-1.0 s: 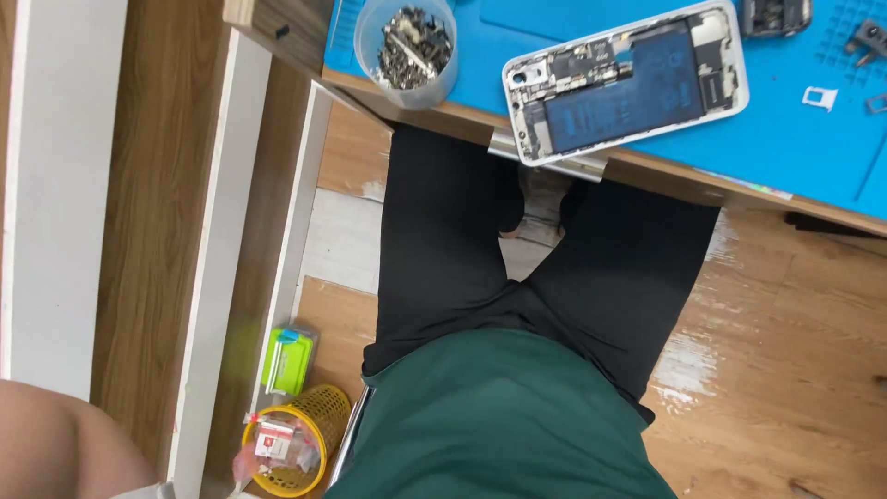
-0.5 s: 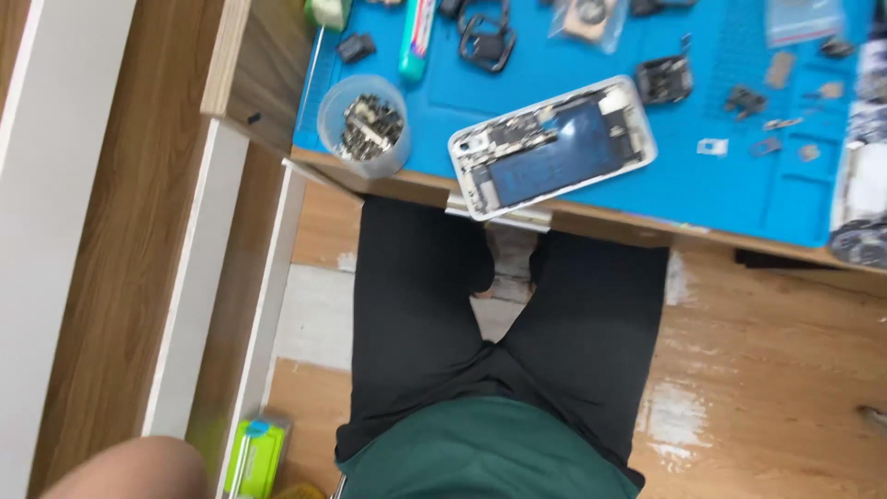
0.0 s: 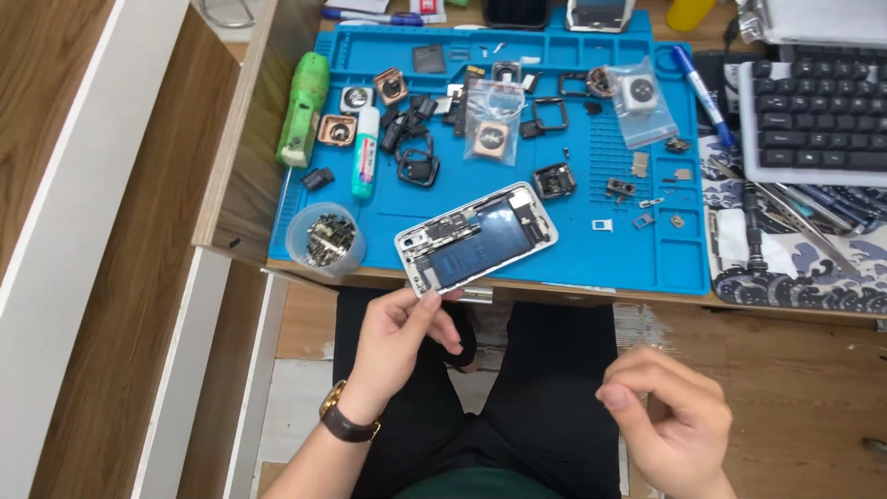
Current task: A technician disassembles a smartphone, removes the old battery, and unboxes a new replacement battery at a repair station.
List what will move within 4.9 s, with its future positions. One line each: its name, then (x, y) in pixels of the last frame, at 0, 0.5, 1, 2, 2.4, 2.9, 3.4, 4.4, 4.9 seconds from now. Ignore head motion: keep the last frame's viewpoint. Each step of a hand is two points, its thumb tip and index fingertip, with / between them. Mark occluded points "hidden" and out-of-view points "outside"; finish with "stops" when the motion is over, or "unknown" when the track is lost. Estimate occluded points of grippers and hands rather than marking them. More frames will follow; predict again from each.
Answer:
opened white smartphone: (475, 240) (470, 322) (453, 361) (402, 383) (430, 412) (434, 432) (441, 438) (446, 431) (438, 425)
small dual-lens camera module: (621, 187) (621, 187) (621, 187) (623, 223) (513, 434) (511, 452) (504, 430) (503, 431) (528, 437)
left hand: (435, 293)/(453, 328) (396, 349)/(393, 404) (426, 371)/(437, 360) (416, 378)/(442, 362) (447, 402)/(429, 438) (460, 428)/(444, 462) (461, 434)/(475, 414) (469, 434)/(477, 420) (460, 430)/(476, 376)
right hand: (607, 380)/(605, 404) (627, 382)/(555, 348) (523, 410)/(510, 452) (627, 229)/(633, 212) (534, 448)/(522, 419) (529, 468)/(521, 443) (521, 433)/(525, 411) (532, 442)/(485, 432) (570, 431)/(550, 433)

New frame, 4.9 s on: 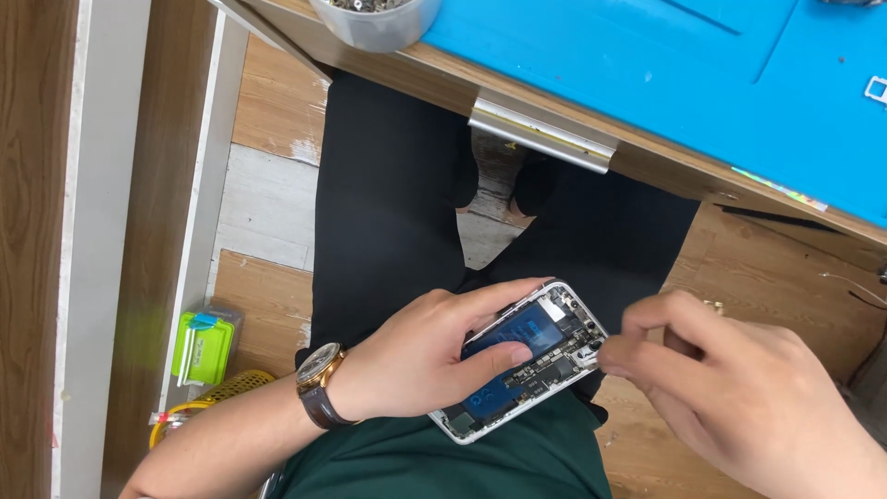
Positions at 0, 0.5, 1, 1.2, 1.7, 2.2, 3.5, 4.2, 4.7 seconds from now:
opened white smartphone: (518, 360) (517, 363) (545, 352) (553, 352) (558, 349) (559, 356) (585, 352) (574, 353) (567, 361)
left hand: (523, 349)/(555, 279) (523, 354)/(560, 283) (532, 356)/(559, 281) (539, 359)/(563, 291) (550, 357)/(565, 280) (554, 359)/(570, 287) (550, 357)/(587, 306) (552, 360)/(581, 305) (564, 362)/(570, 295)
right hand: (646, 364)/(622, 362) (603, 364)/(610, 336) (622, 344)/(605, 319) (626, 338)/(604, 319) (616, 341)/(604, 305) (610, 355)/(608, 313) (624, 335)/(625, 311) (628, 338)/(623, 315) (626, 336)/(611, 320)

